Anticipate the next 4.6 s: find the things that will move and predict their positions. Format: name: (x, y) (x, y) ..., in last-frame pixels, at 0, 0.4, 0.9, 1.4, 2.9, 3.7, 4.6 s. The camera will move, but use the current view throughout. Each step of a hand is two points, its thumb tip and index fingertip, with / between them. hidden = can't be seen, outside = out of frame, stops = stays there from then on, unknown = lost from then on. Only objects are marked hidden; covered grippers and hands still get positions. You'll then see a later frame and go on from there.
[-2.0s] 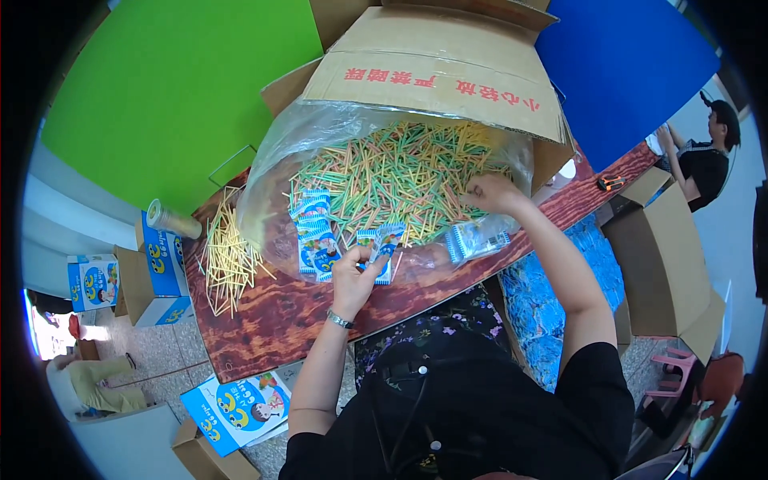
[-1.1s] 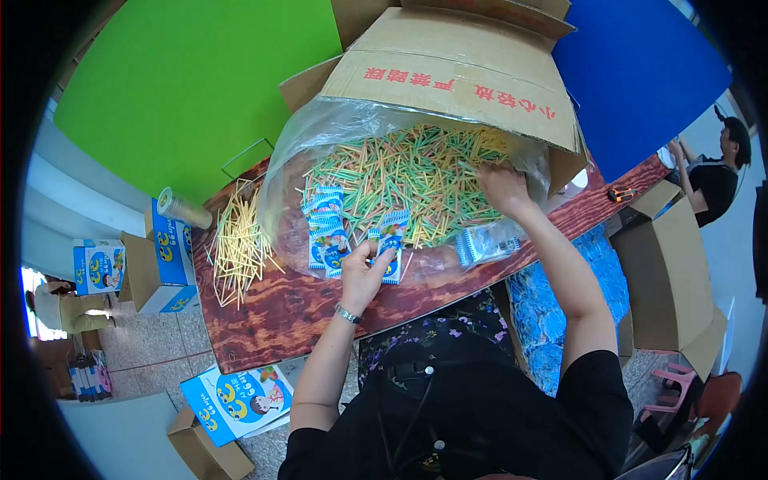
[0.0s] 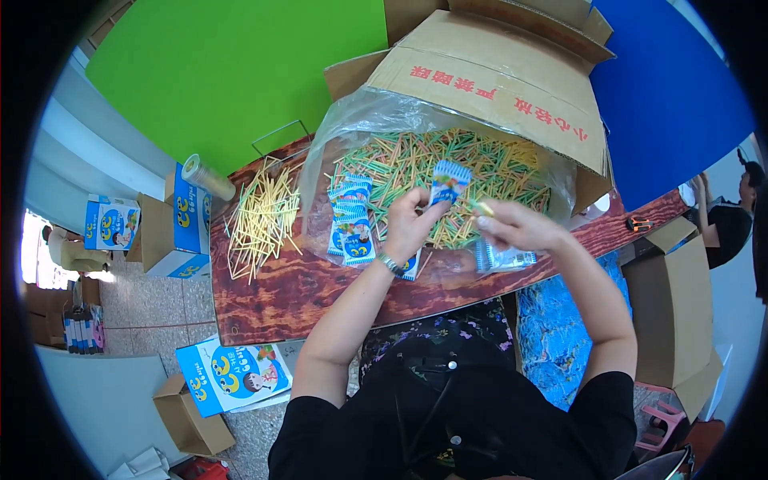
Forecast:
blue candy packet: (448, 187) (435, 210) (422, 217) (429, 221) (349, 230) stops
bunch of colored candy straws: (481, 209) (459, 198) (442, 209) hidden hidden hidden hidden
left hand: (448, 205)/(438, 207) (431, 225)/(417, 224) (413, 229)/(409, 223) (422, 226)/(419, 218) (368, 247)/(363, 232) (416, 249)/(402, 253) (410, 248)/(397, 253)
right hand: (477, 222)/(480, 225) (469, 216)/(451, 181) (466, 222)/(438, 180) (453, 216)/(418, 162) (420, 231)/(420, 224) (477, 213)/(477, 200) (494, 219)/(504, 193)

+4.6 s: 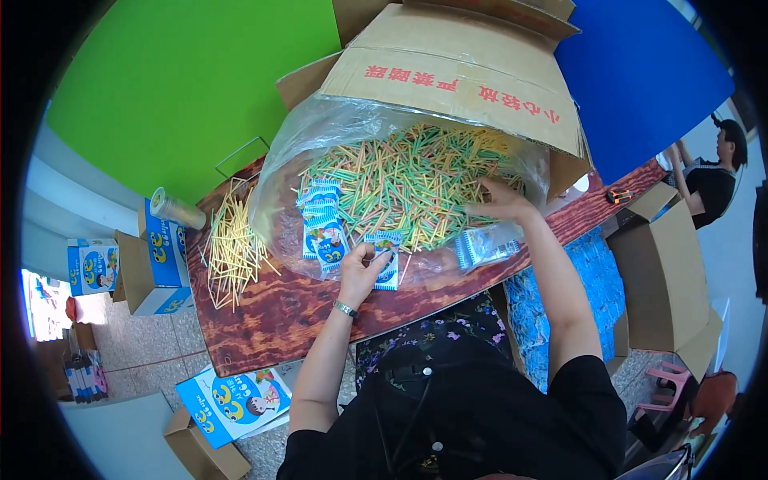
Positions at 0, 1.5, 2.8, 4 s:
blue candy packet: (383, 248) (381, 247) (380, 232) (428, 181)
bunch of colored candy straws: hidden (436, 149) (446, 168) (422, 226)
left hand: (388, 254)/(375, 261) (385, 252)/(373, 254) (383, 233)/(371, 245) (415, 186)/(411, 188)
right hand: (470, 212)/(477, 184) (446, 169)/(448, 153) (445, 168)/(437, 178) (412, 233)/(417, 235)

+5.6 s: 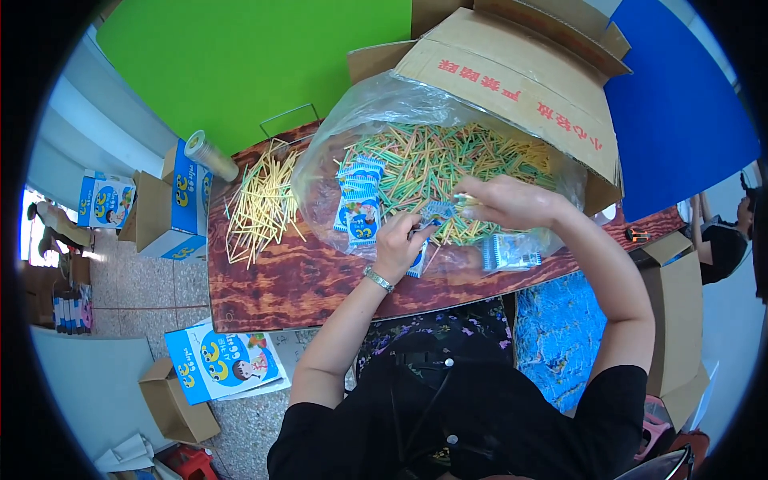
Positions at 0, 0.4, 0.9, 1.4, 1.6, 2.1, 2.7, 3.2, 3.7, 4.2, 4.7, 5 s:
blue candy packet: (432, 216) (432, 224) (433, 210) (369, 220) (361, 227) stops
blue candy packet: hidden hidden hidden (409, 247) (409, 247) (409, 247) (440, 249) (437, 243) (431, 237) (428, 225) (424, 228) (424, 231)
bunch of colored candy straws: (463, 202) (445, 215) (448, 200) hidden hidden hidden hidden hidden hidden hidden hidden hidden
left hand: (433, 228)/(418, 224) (432, 229)/(426, 222) (439, 220)/(433, 207) (365, 227)/(360, 232) (351, 228)/(346, 235) (373, 228)/(352, 207) (441, 256)/(423, 260) (438, 251)/(419, 255) (433, 245)/(416, 252) (430, 232)/(418, 239) (425, 234)/(410, 244) (425, 236)/(411, 247)
right hand: (469, 213)/(468, 198) (460, 235)/(443, 199) (470, 205)/(454, 164) (416, 217)/(412, 199) (421, 231)/(423, 213) (440, 224)/(435, 217) (456, 249)/(453, 237) (488, 210)/(492, 187) (490, 203)/(494, 190) (512, 176)/(512, 170) (502, 211)/(506, 189) (491, 213)/(500, 189)

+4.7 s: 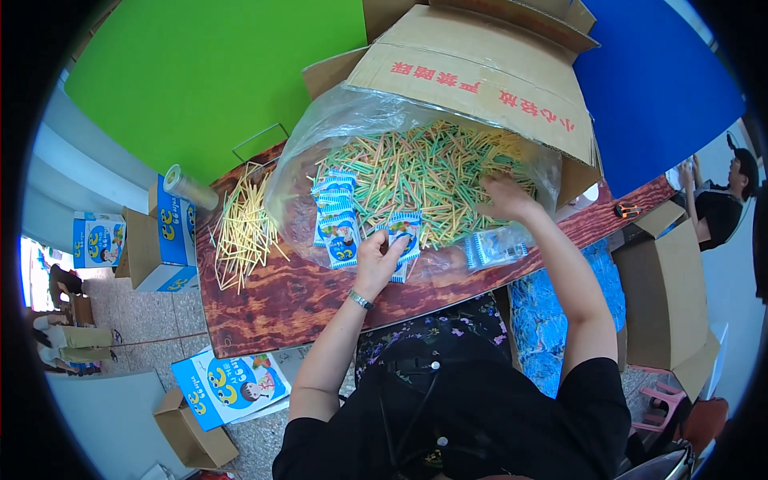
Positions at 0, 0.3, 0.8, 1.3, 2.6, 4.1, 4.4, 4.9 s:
blue candy packet: (403, 233) (404, 236) (403, 227) (421, 169) (405, 207) (335, 257) (337, 243) (339, 240)
bunch of colored candy straws: (488, 179) (479, 178) (481, 170) (475, 179) (436, 190) hidden hidden hidden
left hand: (405, 239)/(391, 251) (405, 242)/(392, 254) (401, 233)/(397, 234) (424, 171)/(421, 177) (406, 222)/(392, 221) (334, 264)/(332, 261) (333, 251)/(328, 246) (351, 251)/(337, 237)
right hand: (481, 205)/(483, 182) (472, 208)/(478, 183) (488, 178)/(487, 166) (471, 183)/(462, 186) (451, 200)/(454, 192) (418, 276)/(415, 267) (417, 278)/(419, 273) (414, 282)/(416, 275)

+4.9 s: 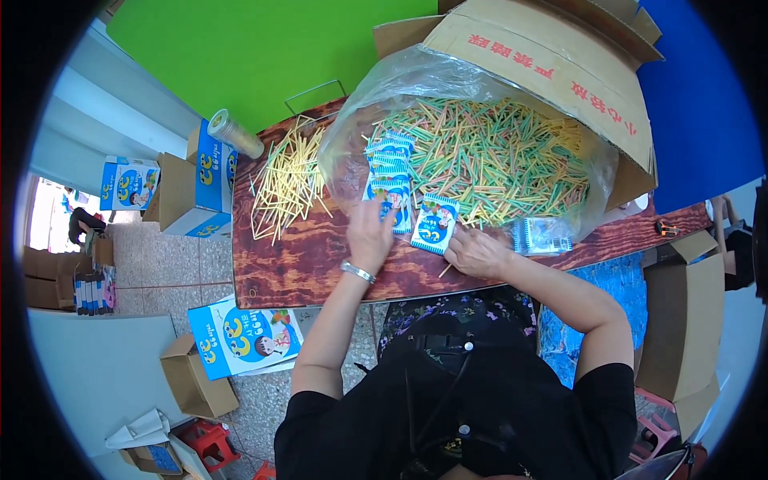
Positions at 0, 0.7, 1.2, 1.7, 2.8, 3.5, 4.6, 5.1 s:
blue candy packet: (434, 224) (441, 223) (441, 215) (443, 216) (440, 217) (443, 216) (456, 195) (484, 153)
bunch of colored candy straws: hidden hidden hidden hidden hidden hidden (546, 146) (544, 165)
left hand: (397, 217)/(386, 200) (428, 218)/(422, 215) (440, 222)/(433, 217) (442, 228)/(425, 233) (443, 228)/(424, 232) (448, 227)/(428, 228) (463, 206)/(447, 209) (491, 166)/(474, 168)
right hand: (456, 258)/(458, 251) (480, 203)/(470, 189) (454, 213)/(459, 203) (459, 217)/(454, 202) (535, 178)/(531, 145) (535, 164)/(537, 152) (550, 155)/(549, 144) (543, 165)/(542, 169)

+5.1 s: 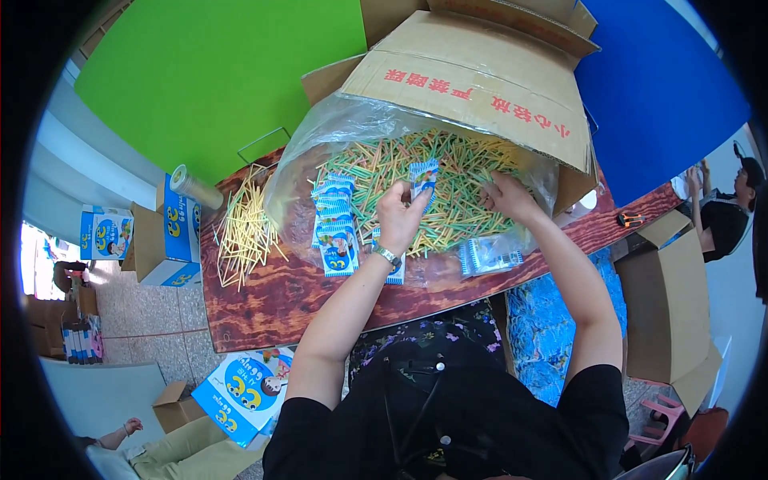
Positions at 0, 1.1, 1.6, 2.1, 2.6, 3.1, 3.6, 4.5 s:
blue candy packet: (421, 181) (423, 187) (382, 174) (412, 212) (412, 228) (411, 236) (383, 242) (336, 264)
blue candy packet: hidden hidden hidden hidden hidden hidden (219, 308) (233, 280)
bunch of colored candy straws: (487, 182) (462, 196) (437, 210) (456, 211) (429, 219) hidden hidden hidden
left hand: (429, 193)/(414, 198) (433, 189)/(437, 189) (393, 176)/(395, 177) (414, 225)/(401, 217) (416, 240)/(404, 227) (421, 242)/(408, 227) (384, 261)/(374, 248) (267, 272)/(246, 262)
right hand: (486, 183)/(487, 186) (450, 201)/(456, 187) (438, 216)/(446, 216) (459, 231)/(458, 209) (443, 226)/(437, 204) (435, 239)/(420, 196) (393, 239)/(384, 222) (365, 248)/(350, 233)

